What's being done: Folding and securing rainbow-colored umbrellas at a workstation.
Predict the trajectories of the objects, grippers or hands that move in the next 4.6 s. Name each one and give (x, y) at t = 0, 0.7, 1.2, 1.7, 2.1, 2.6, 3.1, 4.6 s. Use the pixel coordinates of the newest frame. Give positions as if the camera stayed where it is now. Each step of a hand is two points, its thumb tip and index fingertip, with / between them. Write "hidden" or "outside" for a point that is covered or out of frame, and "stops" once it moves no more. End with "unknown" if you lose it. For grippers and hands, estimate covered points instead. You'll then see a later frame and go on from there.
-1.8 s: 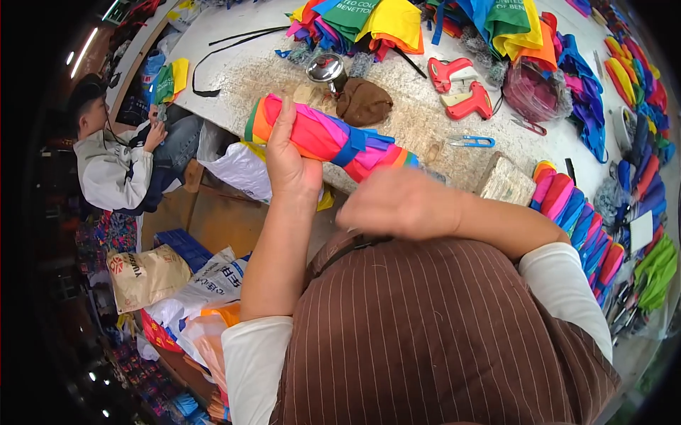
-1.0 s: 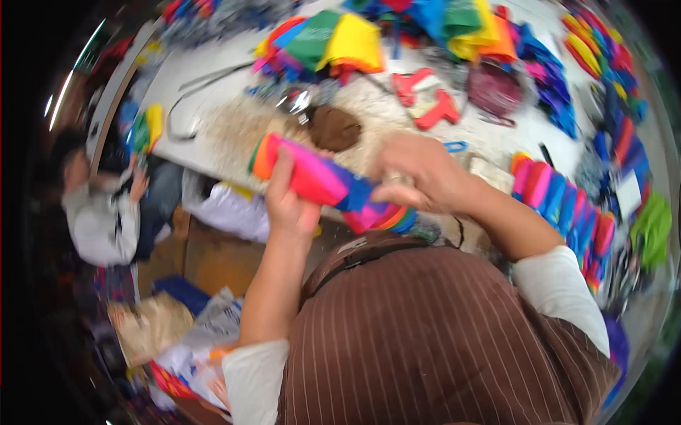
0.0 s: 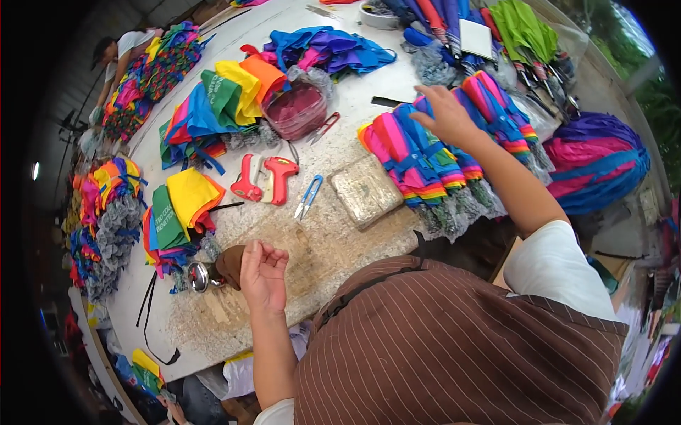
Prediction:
rainbow folding umbrella: hidden (171, 144) (171, 144) (175, 147) (124, 149) (175, 303) (186, 283) (260, 218)
left hand: (253, 246)/(258, 243) (259, 296)/(263, 295) (282, 290)/(276, 285) (283, 286)/(277, 283) (269, 290)/(266, 286) (205, 322)/(187, 313) (196, 312)/(191, 293) outside/(212, 387)
right hand: (416, 113)/(420, 86) (240, 160)/(240, 150) (196, 165)/(196, 161) (201, 143)/(208, 145) (163, 148)/(163, 159) (245, 304)/(251, 318) (263, 318)/(239, 304) (301, 217)/(286, 208)

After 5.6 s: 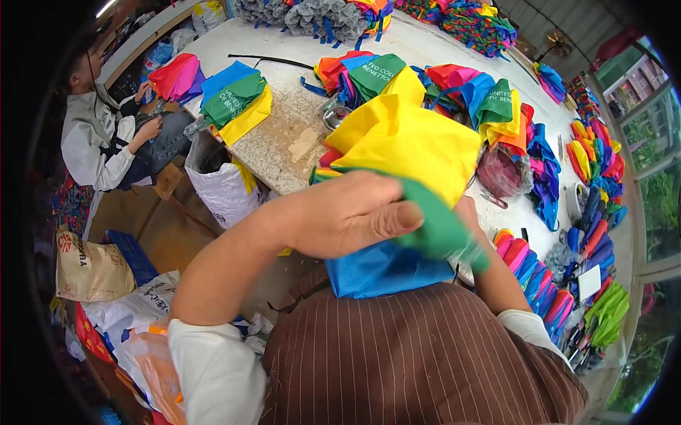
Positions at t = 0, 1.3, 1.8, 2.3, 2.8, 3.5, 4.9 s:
rainbow folding umbrella: (399, 186) (416, 222) (410, 201) (448, 182) (447, 183) (394, 161) (372, 202)
left hand: (394, 189)/(396, 196) (394, 161)/(415, 145) (281, 48)/(330, 43) (386, 160)/(387, 144) (386, 163)/(385, 156) (339, 154)/(352, 134) (360, 208)/(349, 173)
right hand: (432, 204)/(434, 188) (441, 197)/(448, 176) (449, 194)/(442, 179) (426, 205)/(415, 189) (436, 216)/(434, 211) (385, 216)/(376, 195) (410, 226)/(419, 201)

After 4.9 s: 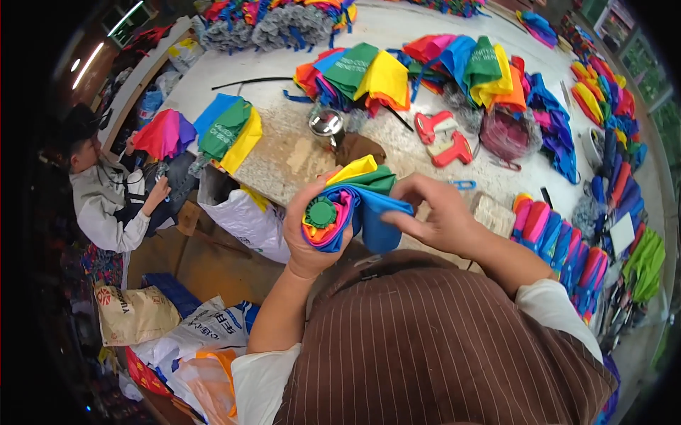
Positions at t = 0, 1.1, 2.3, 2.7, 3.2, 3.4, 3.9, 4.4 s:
rainbow folding umbrella: (351, 207) (384, 249) (392, 255) (387, 247) (391, 165) (357, 150) (419, 198) (396, 191)
left hand: (343, 216)/(317, 188) (380, 308)/(383, 276) (382, 305)/(394, 287) (384, 296)/(394, 277) (328, 113)/(314, 81) (329, 99)/(313, 51) (412, 163)/(394, 84) (373, 123)/(350, 60)
right hand: (397, 222)/(402, 194) (430, 256)/(428, 245) (423, 260)/(420, 249) (399, 255)/(390, 241) (384, 107)/(351, 116) (358, 186)/(325, 159) (447, 220)/(367, 214) (400, 254)/(365, 211)

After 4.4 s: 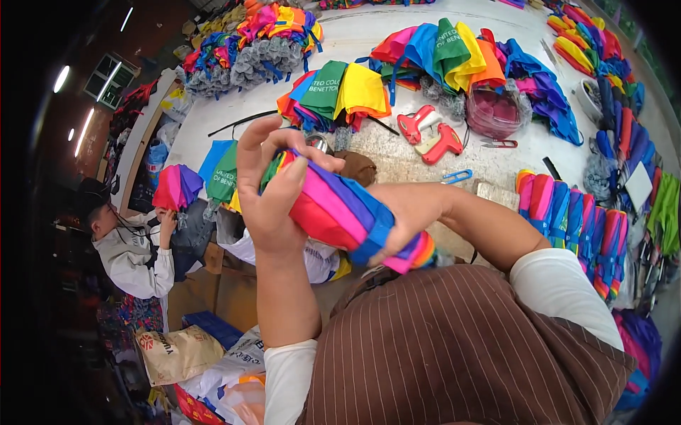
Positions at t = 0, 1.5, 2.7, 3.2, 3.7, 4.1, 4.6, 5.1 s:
rainbow folding umbrella: (351, 212) (370, 199) (483, 209) (577, 248) hidden hidden hidden hidden
rainbow folding umbrella: (537, 87) (537, 87) (537, 87) (537, 87) (537, 87) (540, 73) (467, 58) (316, 162)
left hand: (302, 162)/(266, 114) (281, 163)/(317, 154) (380, 133)/(400, 125) (404, 190)/(413, 191) (375, 196)/(384, 198) (394, 196)/(403, 199) (313, 144)/(354, 125) (281, 171)/(301, 151)
right hand: (379, 266)/(341, 231) (381, 166)/(369, 159) (475, 233)/(488, 194) (576, 209)/(595, 195) (517, 99)/(521, 112) (533, 77)/(531, 81) (525, 125)/(480, 117) (404, 174)/(374, 200)

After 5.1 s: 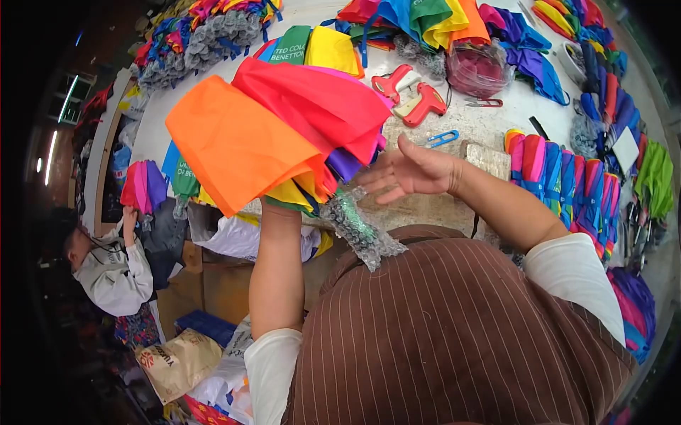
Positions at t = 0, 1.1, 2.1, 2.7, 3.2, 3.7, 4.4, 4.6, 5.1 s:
rainbow folding umbrella: (287, 138) (393, 139) (389, 155) (394, 195) (411, 129) (405, 136) (389, 142) (395, 141) (398, 134)
left hand: (249, 154)/(269, 129) (354, 219)/(342, 198) (346, 228)/(318, 174) (193, 201)/(289, 105) (351, 192)/(350, 188) (314, 225)/(312, 218) (298, 215)/(285, 199) (324, 212)/(313, 191) (327, 193)/(315, 194)
right hand: (394, 142)/(359, 173) (428, 162)/(415, 144) (416, 168)/(402, 143) (411, 153)/(397, 140) (441, 150)/(421, 146) (427, 173)/(424, 161) (428, 167)/(426, 147) (425, 170)/(425, 149) (430, 166)/(424, 148)

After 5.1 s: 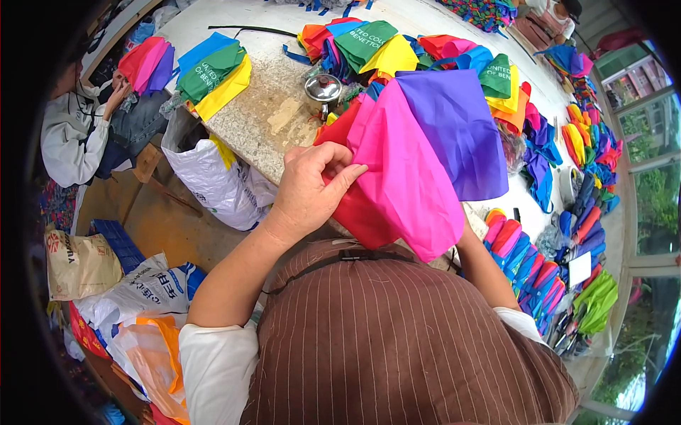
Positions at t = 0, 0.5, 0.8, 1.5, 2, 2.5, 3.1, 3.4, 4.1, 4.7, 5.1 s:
rainbow folding umbrella: (415, 159) (409, 160) (443, 139) (407, 172) (414, 175) (407, 164) (329, 79) (292, 77) (295, 142) (334, 139) (351, 162)
left hand: (360, 169)/(345, 163) (347, 163)/(344, 176) (345, 204)/(331, 203) (290, 193)/(287, 199) (288, 134)/(353, 153) (270, 20)/outside (277, 99)/(314, 89) (255, 83)/(279, 68) (269, 129)/(266, 97) (325, 151)/(290, 95) (345, 192)/(338, 151)
right hand: (425, 200)/(425, 184) (422, 194)/(430, 174) (442, 193)/(449, 170) (456, 178)/(460, 173) (440, 186)/(440, 174) (447, 180)/(446, 167) (405, 154)/(402, 125) (359, 185)/(370, 144) (482, 142)/(481, 140) (497, 130)/(501, 130) (398, 174)/(395, 161)

